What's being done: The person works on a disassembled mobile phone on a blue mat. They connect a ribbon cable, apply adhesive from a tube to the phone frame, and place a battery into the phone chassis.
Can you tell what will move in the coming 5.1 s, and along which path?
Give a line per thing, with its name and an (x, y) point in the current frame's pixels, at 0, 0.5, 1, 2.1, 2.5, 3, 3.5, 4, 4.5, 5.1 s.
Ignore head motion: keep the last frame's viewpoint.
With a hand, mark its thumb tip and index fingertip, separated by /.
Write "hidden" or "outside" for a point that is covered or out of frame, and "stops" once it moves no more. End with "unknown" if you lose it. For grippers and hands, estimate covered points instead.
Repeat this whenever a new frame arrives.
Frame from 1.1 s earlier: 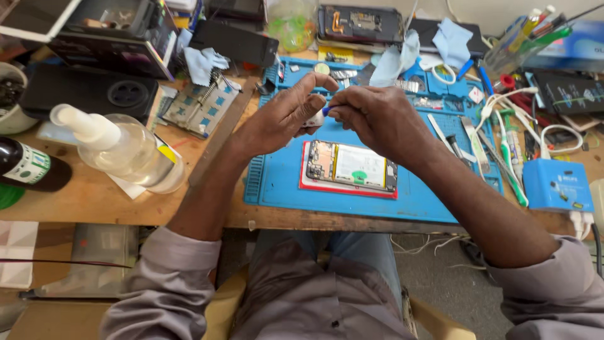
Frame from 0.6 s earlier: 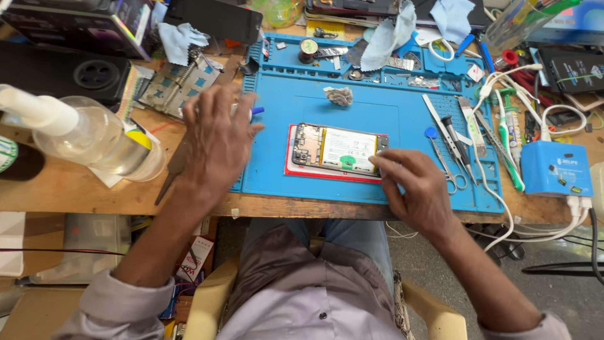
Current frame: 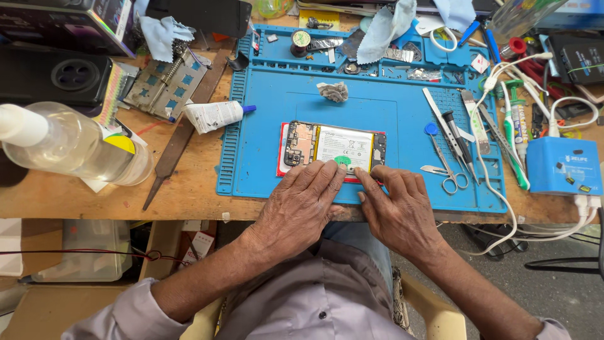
crumpled grey cloth wad: (332, 92) (332, 92) (332, 92) (346, 167) (366, 164) (391, 160) (416, 155) (424, 117) stops
left hand: (339, 211)/(341, 167) (339, 210)/(341, 167) (337, 205)/(340, 166) (315, 198)/(327, 170) (314, 197)/(330, 172) (314, 201)/(332, 169) (308, 196)/(326, 163) (311, 183)/(303, 135) (301, 177)/(292, 138) (271, 164)/(260, 175)
right hand: (362, 197)/(359, 169) (358, 195)/(357, 167) (377, 115)/(372, 97) (345, 166)/(345, 159) (353, 154)/(359, 151) (351, 168)/(352, 162) (411, 152)/(411, 143) (324, 198)/(336, 135) (362, 121)/(357, 88) outside

